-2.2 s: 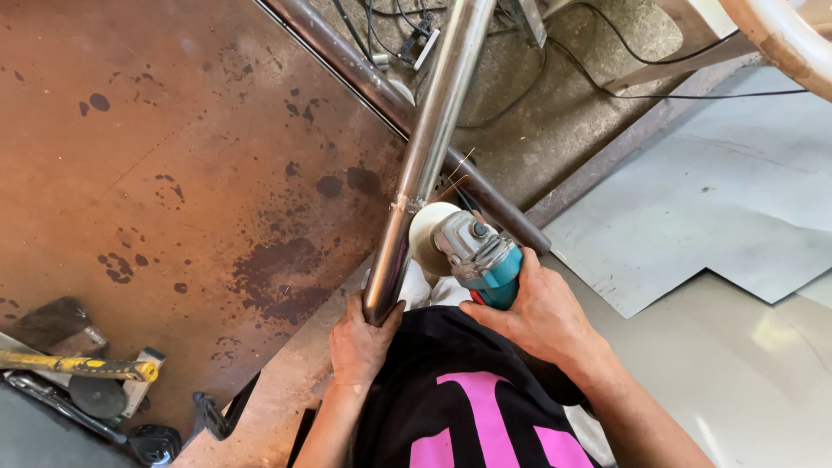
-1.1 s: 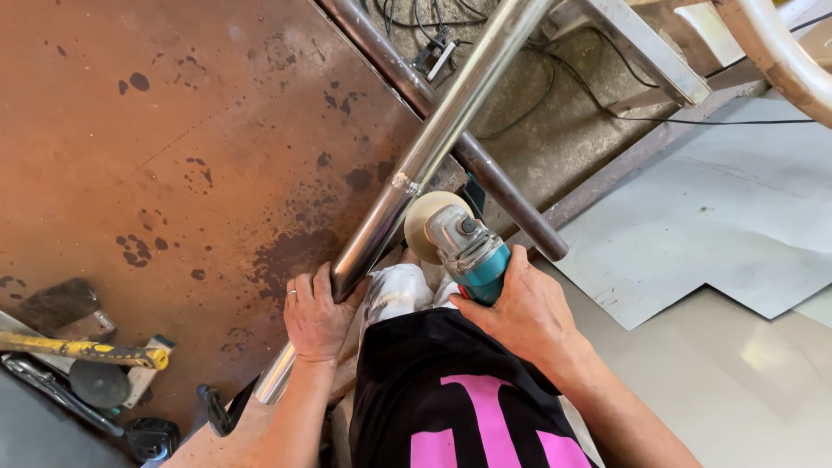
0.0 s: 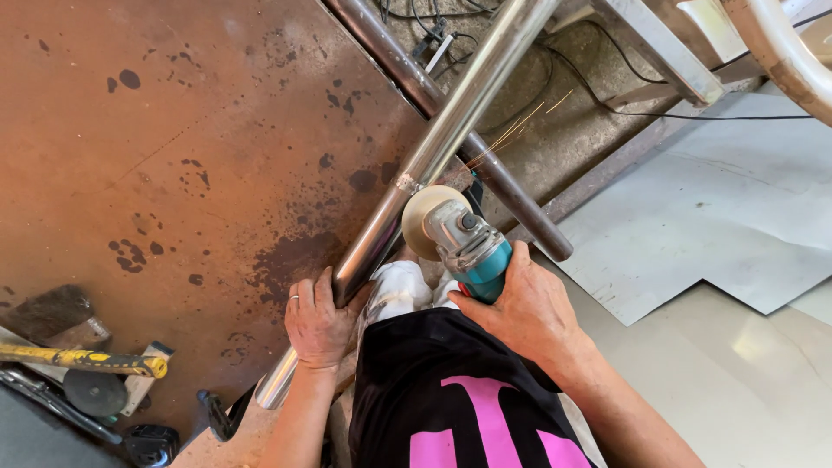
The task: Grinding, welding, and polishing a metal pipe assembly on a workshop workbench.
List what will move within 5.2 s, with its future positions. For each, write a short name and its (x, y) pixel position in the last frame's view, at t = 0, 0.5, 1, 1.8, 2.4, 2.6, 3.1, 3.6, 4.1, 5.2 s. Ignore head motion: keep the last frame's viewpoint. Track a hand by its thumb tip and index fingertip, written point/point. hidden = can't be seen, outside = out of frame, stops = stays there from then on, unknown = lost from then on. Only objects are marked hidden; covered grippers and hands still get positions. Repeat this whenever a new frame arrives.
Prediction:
steel pipe assembly with cross-shaped legs: (412, 185) (411, 185) (412, 184) (410, 184) (407, 180) (407, 181) (408, 182) (406, 185) (357, 190) (321, 190)
teal angle grinder: (473, 254) (478, 256) (477, 254) (477, 250) (485, 251) (480, 250) (479, 253) (506, 261) (548, 274) (247, 305)
left hand: (371, 284)/(328, 268) (370, 286)/(330, 271) (372, 287)/(333, 268) (367, 284)/(330, 266) (360, 276)/(323, 257) (359, 279)/(323, 260) (360, 280)/(322, 263) (366, 291)/(323, 273) (325, 292)/(278, 285) (292, 293)/(251, 295)
right hand: (453, 298)/(507, 265) (459, 302)/(511, 267) (457, 300)/(512, 263) (458, 295)/(510, 260) (464, 292)/(517, 261) (462, 292)/(514, 262) (458, 297)/(509, 265) (494, 315)/(516, 237) (551, 284)/(530, 262) (253, 351)/(255, 306)

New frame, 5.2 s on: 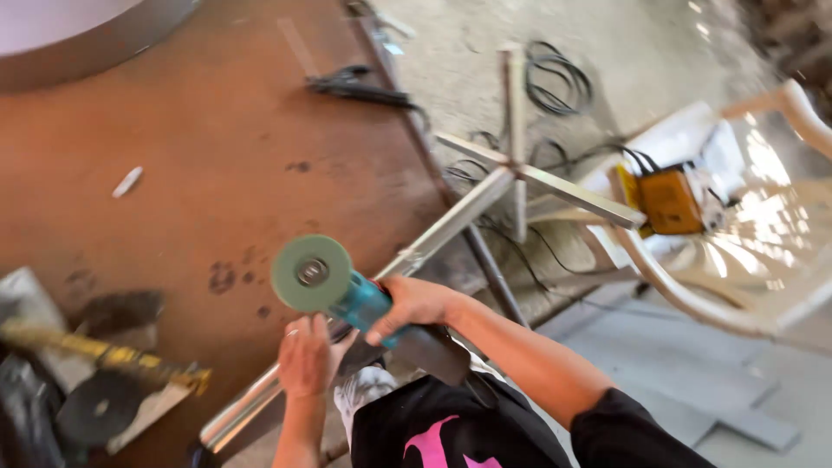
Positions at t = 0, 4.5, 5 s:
steel pipe assembly with cross-shaped legs: (411, 259) (385, 287) (404, 241)
teal angle grinder: (370, 309) (310, 19) (310, 19)
black electrode holder with welding rod: (358, 88) (655, 146) (670, 290)
left hand: (356, 334)/(323, 326) (338, 335)/(307, 343) (358, 308)/(320, 308)
right hand: (374, 340)/(363, 317) (651, 150)/(654, 135) (675, 314)/(664, 289)

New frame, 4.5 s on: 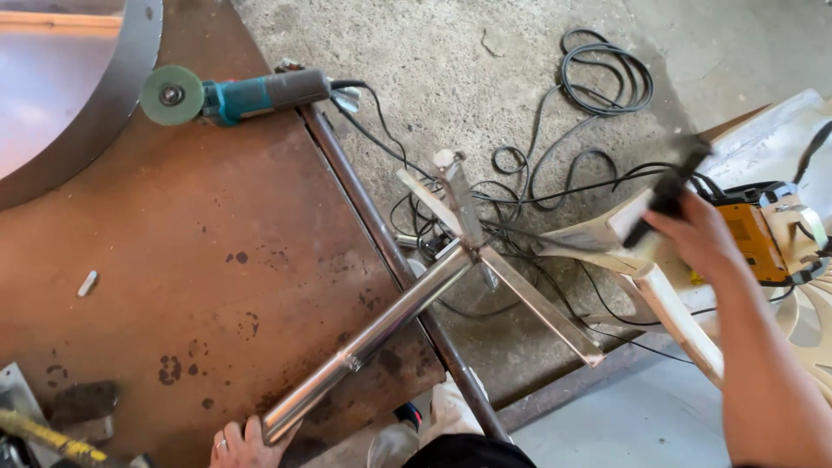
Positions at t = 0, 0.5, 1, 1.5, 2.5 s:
steel pipe assembly with cross-shaped legs: (348, 359) (362, 316) (358, 325) (350, 314) (369, 308)
black electrode holder with welding rod: (668, 192) (677, 394) outside (529, 459) (298, 417)
left hand: (292, 415)/(255, 428) (310, 390)/(268, 393) (307, 399)/(263, 409) (305, 389)/(260, 389) (311, 387)/(278, 384)
right hand: (648, 213)/(655, 192) (669, 428)/(661, 389) outside outside (328, 437)/(321, 407)

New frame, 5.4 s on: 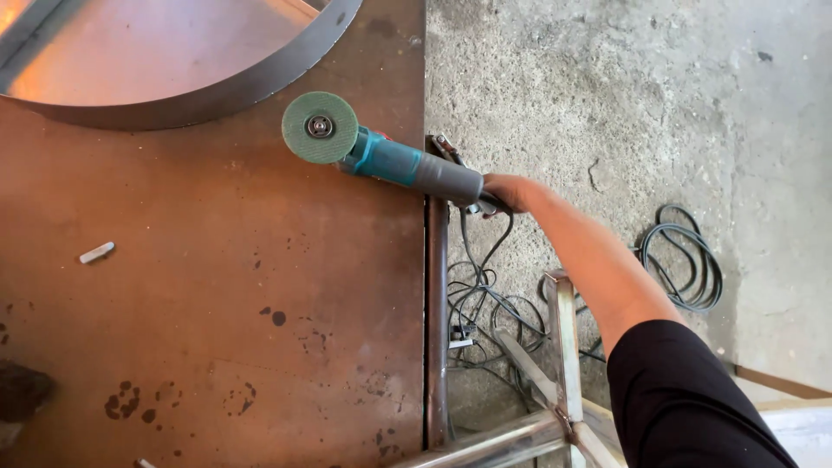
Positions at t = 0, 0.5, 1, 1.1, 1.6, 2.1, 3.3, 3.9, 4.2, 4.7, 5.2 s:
steel pipe assembly with cross-shaped legs: hidden hidden hidden (355, 459) (358, 408) (372, 406) (380, 442) (375, 457) (381, 450) (415, 466) outside
black electrode holder with welding rod: hidden hidden hidden outside (234, 438) (243, 434) (257, 467) outside outside outside outside
silver ground clamp: (455, 162) (612, 184) (651, 456) outside outside outside (557, 443) stops
right hand: (466, 187)/(462, 191) (589, 220)/(607, 225) outside outside outside outside outside outside outside outside outside

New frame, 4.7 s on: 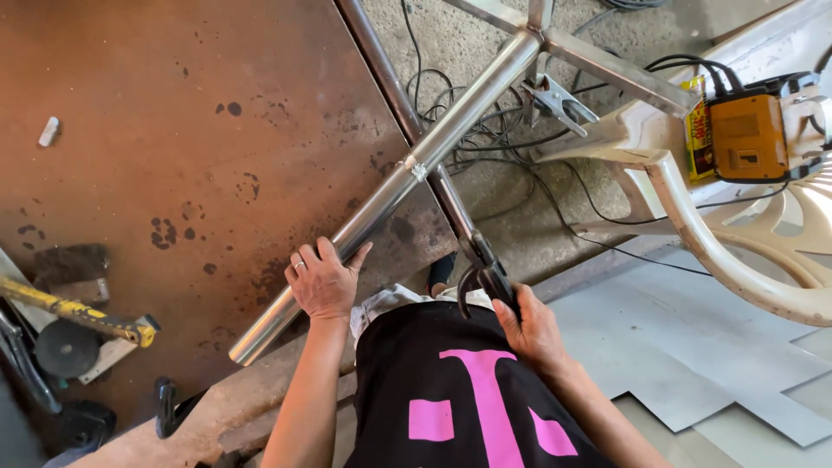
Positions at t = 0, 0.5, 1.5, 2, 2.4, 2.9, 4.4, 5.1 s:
steel pipe assembly with cross-shaped legs: (415, 168) (418, 172) (400, 189) (380, 198) (374, 200) (379, 206) (385, 211) (384, 212)
black electrode holder with welding rod: (494, 279) (502, 273) (513, 260) (497, 237) (485, 249) (482, 265) (468, 268) (466, 269)
left hand: (368, 244)/(322, 245) (369, 248)/(320, 245) (355, 265)/(311, 265) (337, 278)/(295, 275) (332, 281)/(287, 278) (330, 278)/(284, 272) (342, 275)/(290, 275) (342, 277)/(291, 277)
right hand: (497, 302)/(506, 289) (501, 297)/(511, 279) (512, 282)/(523, 269) (505, 262)/(515, 243) (491, 274)/(500, 251) (487, 284)/(497, 264) (480, 294)/(498, 284) (475, 293)/(494, 282)

